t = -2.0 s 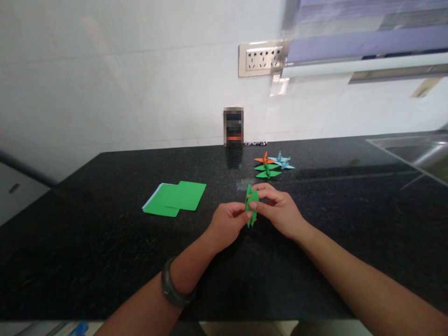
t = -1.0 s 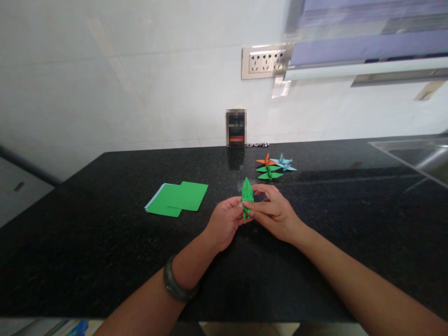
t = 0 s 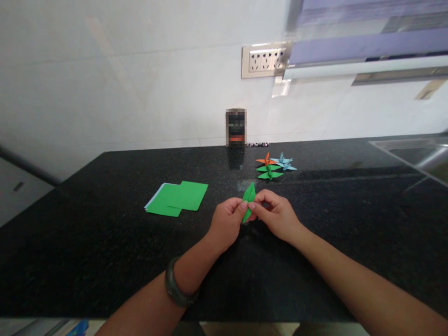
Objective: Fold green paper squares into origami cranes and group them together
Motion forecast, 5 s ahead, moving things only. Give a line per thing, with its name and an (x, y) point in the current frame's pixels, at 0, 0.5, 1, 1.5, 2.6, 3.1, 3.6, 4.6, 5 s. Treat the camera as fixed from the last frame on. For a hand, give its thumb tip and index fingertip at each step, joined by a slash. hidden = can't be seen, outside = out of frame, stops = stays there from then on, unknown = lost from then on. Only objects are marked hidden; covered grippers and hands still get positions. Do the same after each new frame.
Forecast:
partly folded green origami paper: (249, 201) (247, 205) (255, 202) (252, 212) (250, 214) (247, 207) (249, 209) (253, 202) (252, 203)
left hand: (250, 203)/(253, 211) (251, 202)/(252, 215) (252, 204)/(252, 201) (252, 208)/(247, 205) (249, 205)/(251, 209) (249, 201)/(251, 208) (251, 203)/(254, 210) (248, 207)/(253, 206) (250, 210)/(254, 213)
right hand: (249, 205)/(254, 209) (255, 207)/(250, 197) (253, 204)/(258, 205) (254, 208)/(255, 205) (250, 207)/(254, 209) (258, 199)/(253, 198) (254, 203)/(252, 201) (259, 205)/(255, 208) (259, 204)/(254, 206)

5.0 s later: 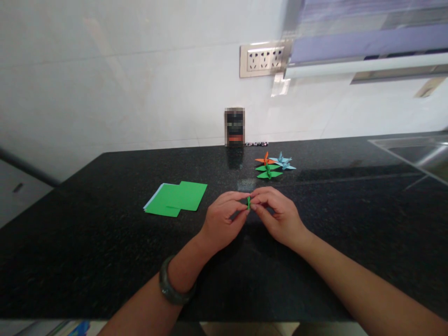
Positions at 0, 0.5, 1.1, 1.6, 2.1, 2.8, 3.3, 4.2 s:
partly folded green origami paper: (249, 203) (248, 202) (250, 204) (248, 209) (249, 206) (247, 204) (245, 209) (248, 216)
left hand: (247, 210)/(251, 213) (246, 210)/(250, 212) (245, 208)/(250, 209) (248, 212)/(249, 210) (249, 206)/(247, 212) (246, 199)/(244, 215) stops
right hand: (256, 204)/(250, 206) (255, 205)/(252, 206) (254, 204)/(258, 198) (251, 206)/(251, 201) (254, 203)/(255, 212) (250, 204)/(256, 217) (253, 199)/(249, 207) (249, 211)/(246, 211)

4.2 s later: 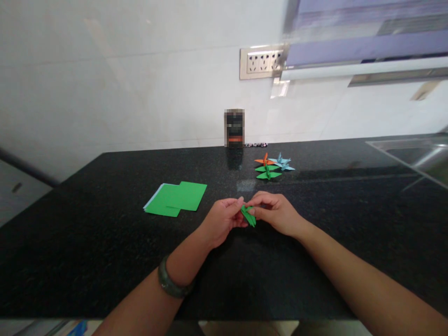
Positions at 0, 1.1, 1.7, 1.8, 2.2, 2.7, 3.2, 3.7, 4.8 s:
partly folded green origami paper: (248, 215) (250, 215) (246, 210) (249, 202) stops
left hand: (247, 198)/(248, 210) (254, 208)/(255, 214) (246, 202)/(242, 197) (246, 200)/(246, 203) (247, 205)/(244, 210) (251, 211)/(249, 207) (248, 211)/(249, 210) (254, 212)/(253, 209) (249, 204)/(249, 203)
right hand: (249, 210)/(246, 210) (248, 204)/(249, 208) (252, 209)/(244, 212) (252, 205)/(251, 212) (249, 207)/(250, 209) (250, 203)/(251, 198) (249, 205)/(251, 198) (251, 207)/(248, 207) (249, 205)/(250, 208)

